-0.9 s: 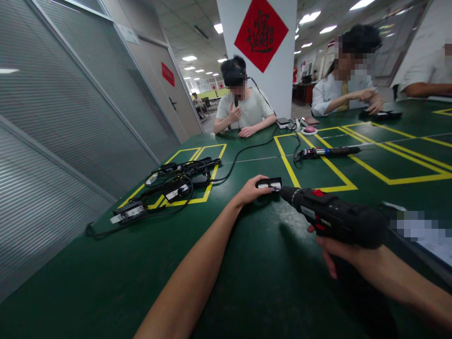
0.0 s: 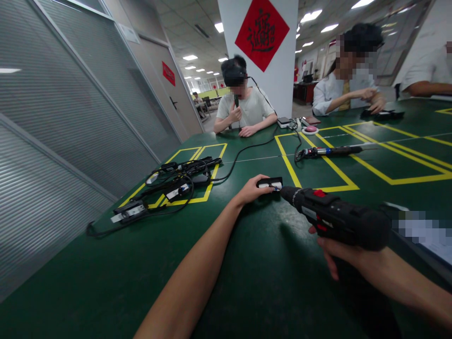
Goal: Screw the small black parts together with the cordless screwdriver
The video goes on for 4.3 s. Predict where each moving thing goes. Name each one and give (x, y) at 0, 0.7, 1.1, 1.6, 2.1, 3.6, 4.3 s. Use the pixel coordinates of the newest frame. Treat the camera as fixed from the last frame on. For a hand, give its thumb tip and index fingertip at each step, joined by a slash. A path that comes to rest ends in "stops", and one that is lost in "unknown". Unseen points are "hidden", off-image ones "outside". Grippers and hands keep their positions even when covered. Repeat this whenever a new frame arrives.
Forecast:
right hand: (318, 234)/(329, 264) (319, 236)/(334, 269) (318, 239)/(334, 271) (318, 238)/(334, 271) (318, 238)/(331, 270) (317, 236)/(332, 268) (322, 240)/(338, 275)

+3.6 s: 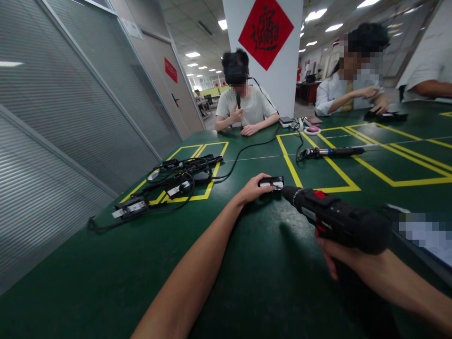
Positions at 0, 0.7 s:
right hand: (319, 235)/(333, 267) (323, 239)/(339, 275)

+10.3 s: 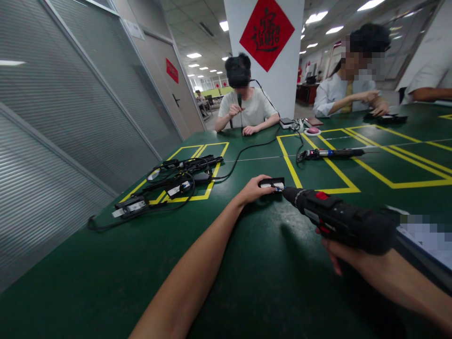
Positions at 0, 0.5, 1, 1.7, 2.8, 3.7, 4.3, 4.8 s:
right hand: (326, 237)/(326, 247) (324, 237)/(334, 262) (319, 236)/(327, 262) (322, 234)/(339, 266) (322, 233)/(336, 262) (323, 233)/(337, 265) (322, 232)/(336, 262) (322, 231)/(330, 253)

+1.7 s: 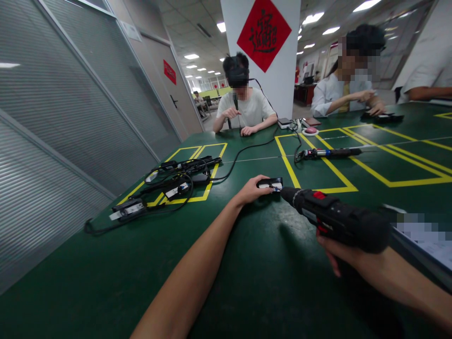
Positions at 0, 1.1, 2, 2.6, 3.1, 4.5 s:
right hand: (320, 234)/(338, 266) (320, 232)/(334, 261) (321, 233)/(336, 264) (320, 232)/(334, 262) (320, 231)/(328, 253) (321, 234)/(330, 259)

